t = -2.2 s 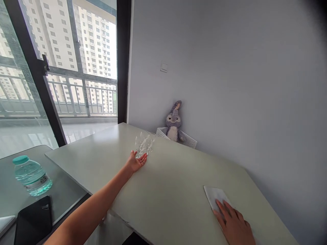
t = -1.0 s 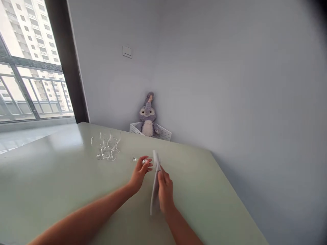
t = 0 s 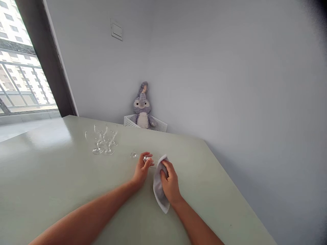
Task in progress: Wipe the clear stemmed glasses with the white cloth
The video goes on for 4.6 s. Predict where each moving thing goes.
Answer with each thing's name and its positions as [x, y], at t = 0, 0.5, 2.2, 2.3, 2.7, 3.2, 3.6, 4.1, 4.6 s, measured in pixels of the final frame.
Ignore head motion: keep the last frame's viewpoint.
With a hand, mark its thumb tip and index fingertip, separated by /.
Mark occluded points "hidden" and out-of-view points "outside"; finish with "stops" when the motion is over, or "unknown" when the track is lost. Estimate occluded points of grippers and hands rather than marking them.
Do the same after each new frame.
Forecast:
white cloth: [160, 184] [157, 189] hidden [164, 188] [155, 178] [162, 178] [168, 178] [159, 179] [157, 179]
clear stemmed glass: [145, 159] [153, 164] [152, 161] [154, 162] [155, 164] stops
left hand: [150, 158]/[150, 155] [156, 165]/[155, 158] [154, 163]/[153, 155] [156, 166]/[156, 157] [157, 164]/[160, 160] [157, 163]/[160, 155] [158, 165]/[162, 157] [158, 166]/[162, 157] [154, 162]/[156, 158]
right hand: [164, 171]/[161, 162] [155, 176]/[152, 164] unknown

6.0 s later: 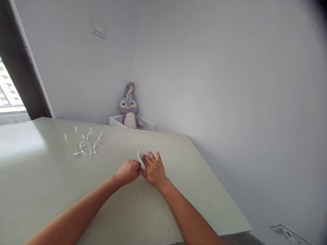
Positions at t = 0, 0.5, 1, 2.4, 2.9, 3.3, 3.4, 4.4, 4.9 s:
white cloth: [142, 164] [147, 171] [151, 179] [135, 192] [135, 192] [135, 192] [135, 192] [135, 192] [129, 186]
clear stemmed glass: [143, 164] [151, 157] [153, 155] hidden [163, 154] [180, 147] [180, 147] stops
left hand: [139, 166]/[136, 172] [143, 162]/[144, 161] [143, 162]/[149, 161] unknown

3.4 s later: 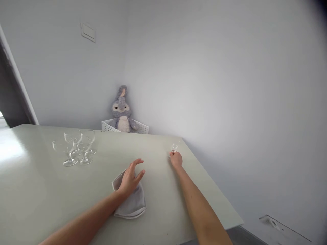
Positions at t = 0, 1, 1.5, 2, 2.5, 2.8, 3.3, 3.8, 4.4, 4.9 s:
white cloth: [131, 199] [131, 199] [125, 192] [136, 198] [149, 172] [145, 173] [129, 181] [131, 182] [137, 179] [142, 183]
clear stemmed glass: [85, 151] [85, 151] [85, 151] [92, 150] [125, 151] [129, 156] [130, 163] [133, 164] [135, 166] [132, 175]
left hand: [143, 170]/[142, 161] [109, 159]/[103, 157] [94, 159]/[81, 158] [100, 152]/[96, 154] [128, 157]/[125, 156] [127, 163]/[127, 163] [123, 164]/[124, 164] [128, 165]/[130, 160] [132, 170]/[133, 161] [132, 174]/[129, 182]
right hand: [171, 153]/[171, 155] [169, 163]/[169, 162] [111, 201]/[118, 190] [133, 173]/[134, 181] [158, 155]/[156, 155] [155, 156]/[153, 158] [132, 173]/[128, 171] [136, 167]/[132, 167] [136, 169]/[134, 171] [141, 181]/[140, 181]

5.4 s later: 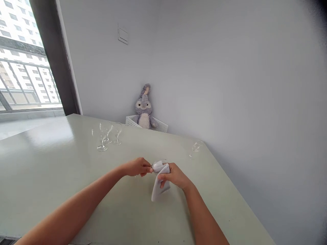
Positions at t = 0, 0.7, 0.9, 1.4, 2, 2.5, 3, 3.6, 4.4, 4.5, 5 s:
white cloth: [160, 180] [160, 165] [174, 151] [165, 160] [159, 163] [151, 170] [153, 164] [143, 181] [150, 184] stops
clear stemmed glass: [154, 167] [151, 166] [148, 155] [160, 167] [162, 156] [151, 155] [143, 148] [137, 143] [171, 152] [176, 148] [185, 145]
left hand: [153, 169]/[149, 175] [151, 167]/[147, 173] [148, 159]/[140, 166] [156, 170]/[153, 169] [154, 166]/[159, 157] [156, 160]/[155, 154] [150, 151]/[146, 149] [142, 145]/[136, 140] [157, 168]/[155, 154] [156, 167]/[155, 155] [154, 167]/[154, 155]
right hand: [159, 176]/[156, 173] [163, 169]/[159, 170] [173, 159]/[170, 152] [168, 157]/[163, 158] [158, 162]/[154, 158] [157, 164]/[153, 166] [153, 170]/[151, 162] [149, 176]/[144, 171] [167, 159]/[165, 159] [173, 155]/[171, 155] [183, 150]/[181, 150]

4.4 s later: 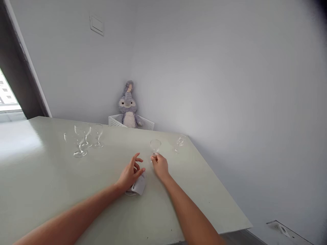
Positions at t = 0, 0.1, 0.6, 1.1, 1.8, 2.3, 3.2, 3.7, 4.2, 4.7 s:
white cloth: [138, 185] [138, 185] [138, 185] [138, 185] [138, 185] [131, 179] [149, 175] [157, 166] [145, 169] [145, 175]
clear stemmed glass: [155, 149] [161, 145] [170, 141] stops
clear stemmed glass: [98, 136] [98, 136] [98, 136] [98, 136] [98, 136] [98, 138] [109, 140] [137, 149] [142, 154] [147, 158]
left hand: [143, 167]/[140, 153] [142, 166]/[140, 155] [140, 166]/[140, 154] [140, 166]/[140, 155] [118, 149]/[113, 146] [107, 141]/[95, 140] [114, 142]/[111, 143] [139, 154]/[133, 143] [141, 158]/[140, 147] [143, 160]/[149, 153]
right hand: [153, 157]/[152, 157] [159, 152]/[157, 153] [168, 146]/[167, 146] [170, 145]/[168, 147] [167, 154]/[170, 156] [124, 189]/[127, 176] [155, 157]/[151, 161] [165, 153]/[162, 152] [145, 165]/[143, 157] [150, 159]/[146, 161]

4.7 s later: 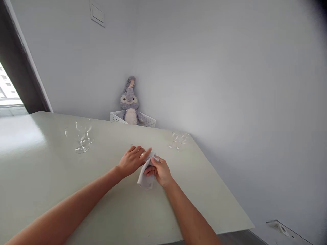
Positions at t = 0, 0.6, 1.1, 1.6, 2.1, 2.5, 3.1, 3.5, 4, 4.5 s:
white cloth: [147, 173] [146, 181] [138, 178] [152, 155] [155, 155] [148, 162] [140, 173] [140, 173] [124, 202] [124, 202]
clear stemmed glass: [149, 157] [139, 167] [135, 167] [131, 153] [149, 166] [150, 154] [142, 156] [136, 157] [132, 150] [174, 149]
left hand: [144, 158]/[151, 151] [143, 166]/[141, 170] [133, 169]/[124, 172] [130, 157]/[123, 164] [143, 167]/[143, 164] [142, 161]/[145, 154] unknown
right hand: [152, 158]/[148, 159] [147, 171]/[145, 173] [139, 180]/[138, 183] [148, 167]/[148, 156] [158, 155]/[153, 155] [156, 158]/[148, 156] [143, 164]/[138, 166] [141, 166]/[140, 170] [144, 165]/[141, 162] [166, 155]/[165, 154]

